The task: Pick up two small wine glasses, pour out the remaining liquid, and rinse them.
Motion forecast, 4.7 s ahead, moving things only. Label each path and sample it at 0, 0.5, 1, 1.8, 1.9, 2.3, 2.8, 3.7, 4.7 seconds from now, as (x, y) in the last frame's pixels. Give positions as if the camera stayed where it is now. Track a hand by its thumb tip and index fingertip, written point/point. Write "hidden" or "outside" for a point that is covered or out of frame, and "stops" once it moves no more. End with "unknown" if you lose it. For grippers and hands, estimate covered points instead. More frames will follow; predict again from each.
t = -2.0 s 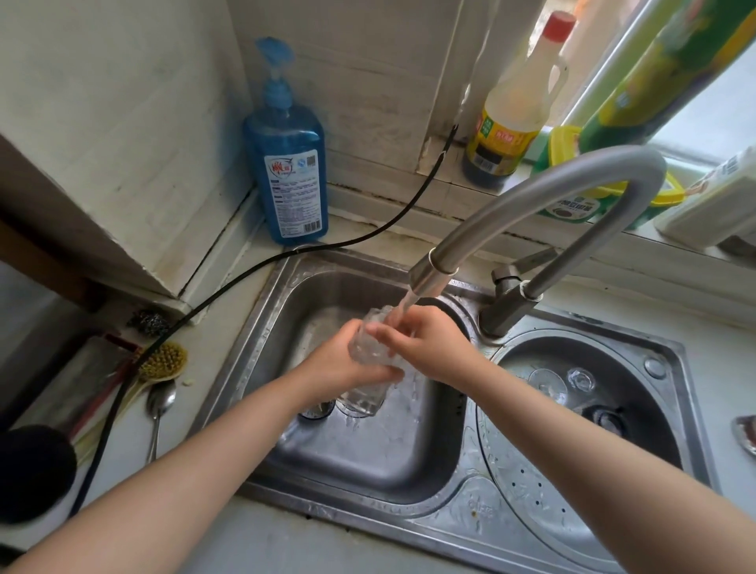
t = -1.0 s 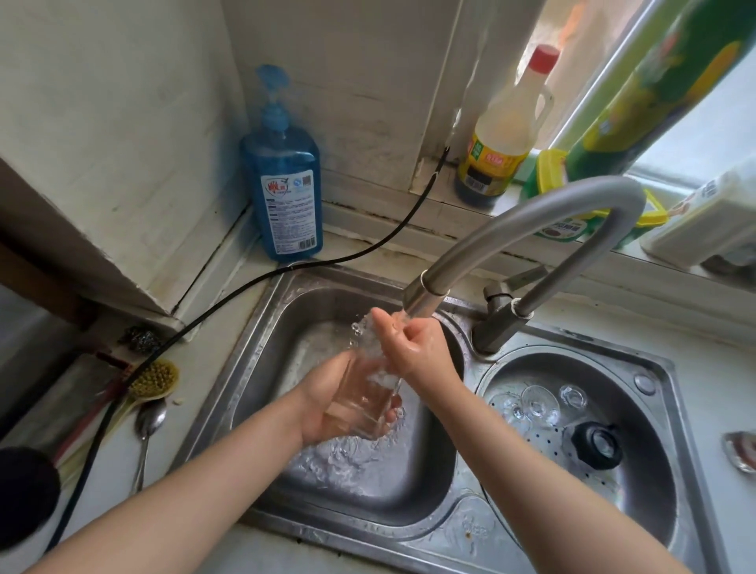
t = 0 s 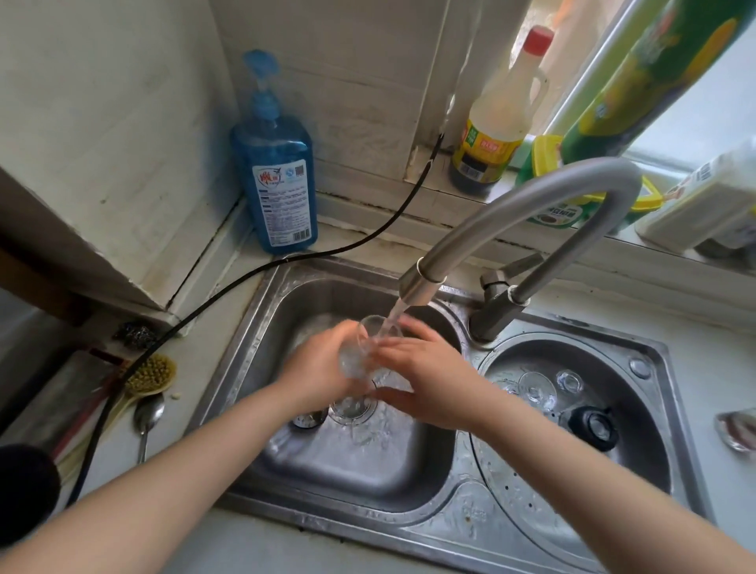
clear small glass: (370, 347) (371, 353) (371, 354) (368, 372) (367, 345) (374, 356) (361, 354) (376, 359) (369, 352)
left hand: (373, 386)/(367, 346) (364, 375)/(368, 336) (365, 380)/(367, 332) (385, 343)/(403, 363) (365, 316)/(393, 341) (366, 316)/(406, 341) (360, 308)/(406, 348) (404, 368)/(393, 366) (354, 381)/(369, 333)
right hand: (374, 387)/(365, 359) (357, 402)/(339, 365) (362, 400)/(341, 380) (372, 326)/(383, 313) (353, 348)/(377, 319) (381, 314)/(379, 305) (383, 310)/(367, 331) (365, 297)/(371, 311) (382, 416)/(335, 365)

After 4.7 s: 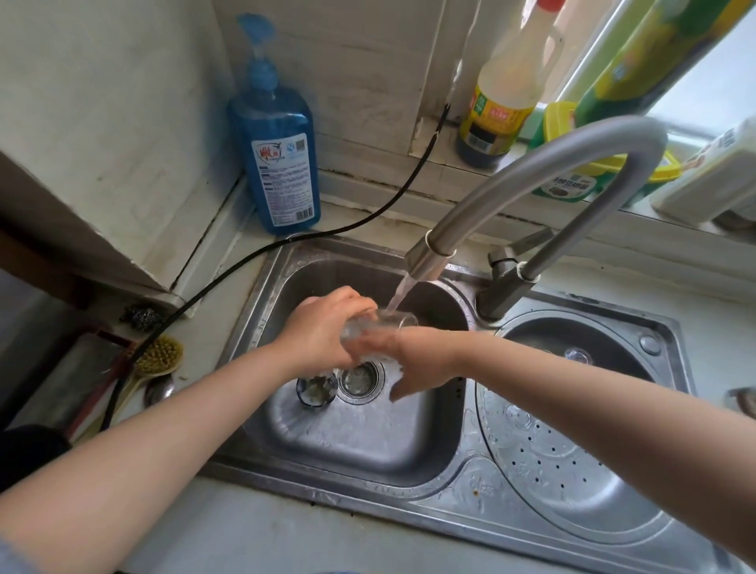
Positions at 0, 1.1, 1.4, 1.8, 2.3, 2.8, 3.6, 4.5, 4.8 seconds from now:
clear small glass: (376, 331) (363, 325) (360, 328) (371, 354) (390, 336) (368, 339) (383, 339) (378, 337) (368, 333)
left hand: (361, 360)/(376, 313) (357, 358)/(364, 304) (371, 371)/(363, 327) (381, 328)/(396, 354) (370, 303)/(413, 331) (359, 302)/(403, 338) (409, 334)/(404, 340) (364, 293)/(407, 324) (361, 292)/(404, 323)
right hand: (391, 394)/(341, 344) (394, 333)/(349, 334) (361, 350)/(349, 345) (382, 305)/(379, 309) (402, 278)/(416, 273) (379, 278)/(382, 304) (389, 280)/(389, 306) (389, 279)/(395, 278) (374, 301)/(390, 285)

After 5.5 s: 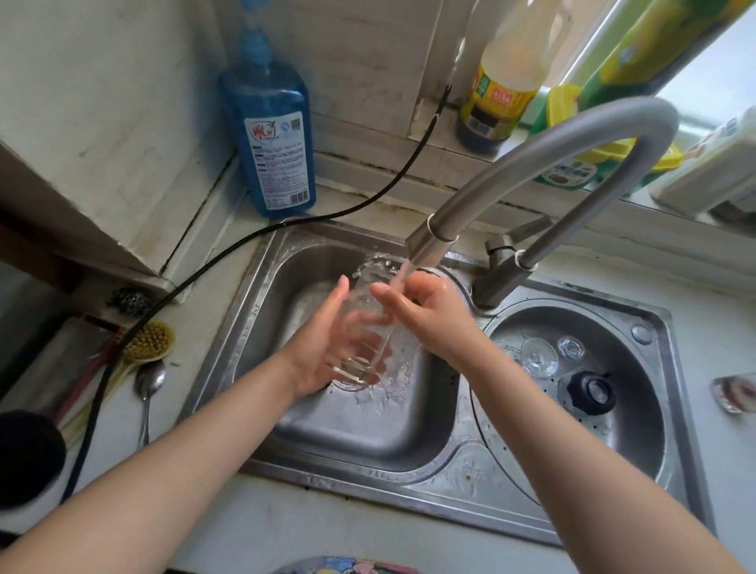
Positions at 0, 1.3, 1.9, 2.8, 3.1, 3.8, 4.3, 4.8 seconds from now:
clear small glass: (364, 329) (362, 309) (373, 315) (369, 350) (365, 310) (347, 294) (370, 300) (613, 409)
left hand: (349, 278)/(397, 318) (362, 341)/(365, 292) (363, 337)/(370, 299) (391, 324)/(402, 341) (348, 282)/(398, 299) (335, 292)/(368, 294) (339, 287)/(394, 297) (492, 372)/(487, 387)
right hand: (374, 287)/(392, 312) (341, 350)/(336, 320) (335, 361)/(331, 333) (378, 302)/(376, 286) (357, 312)/(369, 281) (344, 316)/(376, 302) (362, 314)/(388, 286) (561, 407)/(604, 371)

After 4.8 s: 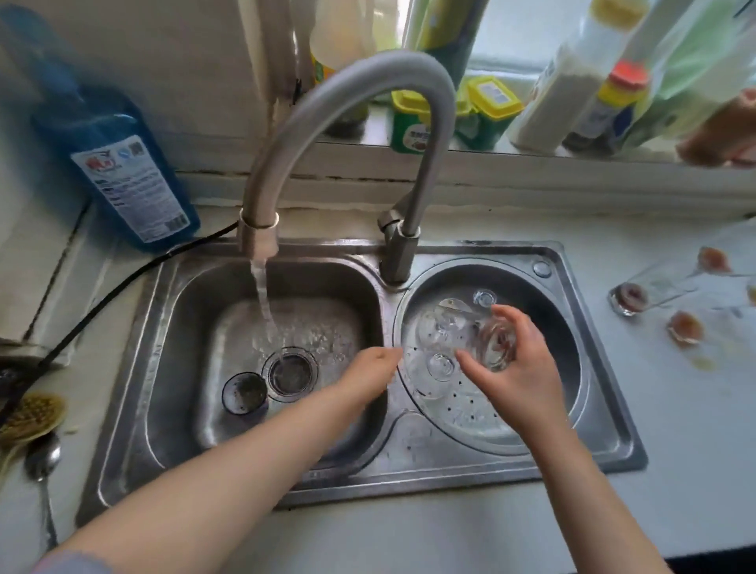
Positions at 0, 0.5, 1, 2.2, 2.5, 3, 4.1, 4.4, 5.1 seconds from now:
blue-tinted small glass: (244, 395) (244, 395) (244, 395) (268, 347) (270, 333) (254, 330) (267, 351) (255, 316) (254, 334)
left hand: (402, 342)/(405, 357) (414, 386)/(400, 354) (335, 400)/(332, 387) (286, 381)/(241, 325) (275, 357)/(256, 302) (258, 361)/(246, 302) (254, 302)/(290, 325) (243, 290)/(291, 297) (234, 296)/(281, 319)
right hand: (456, 354)/(486, 311) (484, 357)/(505, 330) (453, 323)/(472, 305) (266, 357)/(262, 355) (270, 360)/(256, 346) (267, 378)/(227, 342) (253, 302)/(252, 313) (248, 309)/(248, 291) (243, 271)/(246, 290)

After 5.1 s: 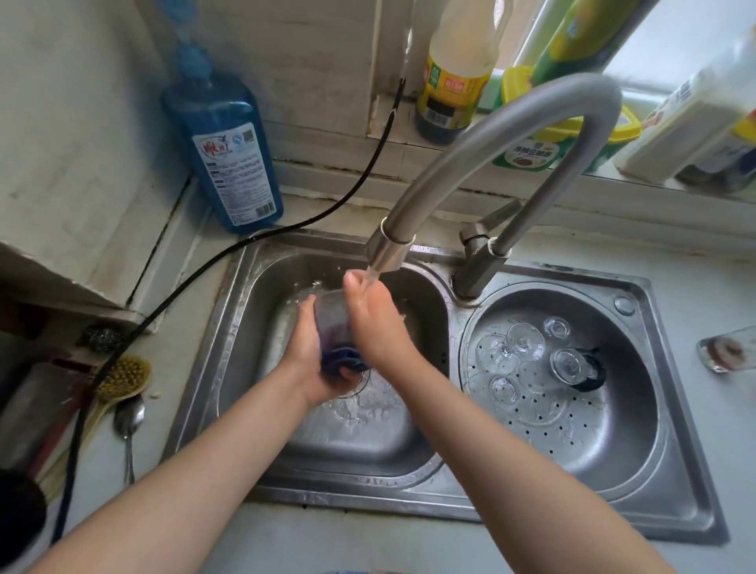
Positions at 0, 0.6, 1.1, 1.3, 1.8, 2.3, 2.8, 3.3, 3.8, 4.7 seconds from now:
blue-tinted small glass: (339, 335) (352, 334) (354, 343) (339, 330) (348, 335) (350, 343) (337, 338) (347, 315) (349, 325) (344, 334)
left hand: (323, 294)/(368, 325) (330, 292)/(375, 320) (334, 300)/(381, 326) (332, 293)/(382, 319) (332, 307)/(368, 330) (328, 306)/(373, 331) (324, 295)/(366, 321) (355, 336)/(340, 297) (360, 361)/(349, 300) (364, 378)/(356, 309)
right hand: (342, 273)/(335, 290) (342, 281)/(359, 312) (364, 277)/(383, 263) (345, 294)/(359, 274) (360, 285)/(358, 315) (365, 277)/(365, 275) (337, 302)/(349, 328) (333, 327)/(333, 330) (355, 382)/(344, 360) (366, 371)/(345, 355)

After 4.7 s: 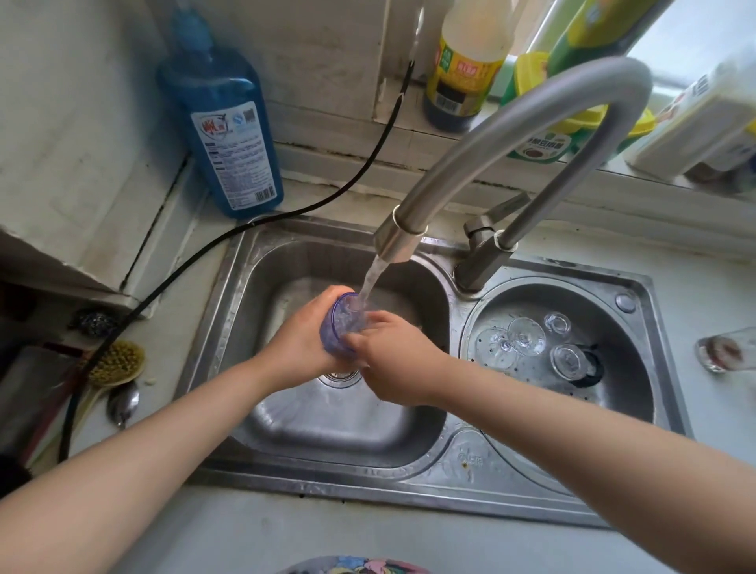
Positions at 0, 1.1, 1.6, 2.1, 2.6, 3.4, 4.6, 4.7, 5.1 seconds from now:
blue-tinted small glass: (346, 324) (351, 324) (355, 342) (348, 319) (349, 345) (361, 331) (356, 328) (353, 328) (342, 321)
left hand: (365, 369)/(359, 299) (373, 362)/(360, 298) (382, 353)/(363, 306) (334, 286)/(339, 298) (337, 304)/(353, 311) (349, 303)/(352, 318) (378, 332)/(328, 296) (365, 305)/(341, 311) (327, 293)/(366, 307)
right hand: (367, 362)/(346, 345) (390, 341)/(376, 345) (360, 325)/(352, 326) (347, 288)/(335, 289) (329, 284)/(338, 306) (375, 303)/(362, 293) (370, 311)/(348, 307) (374, 305)/(360, 307) (327, 327)/(343, 291)

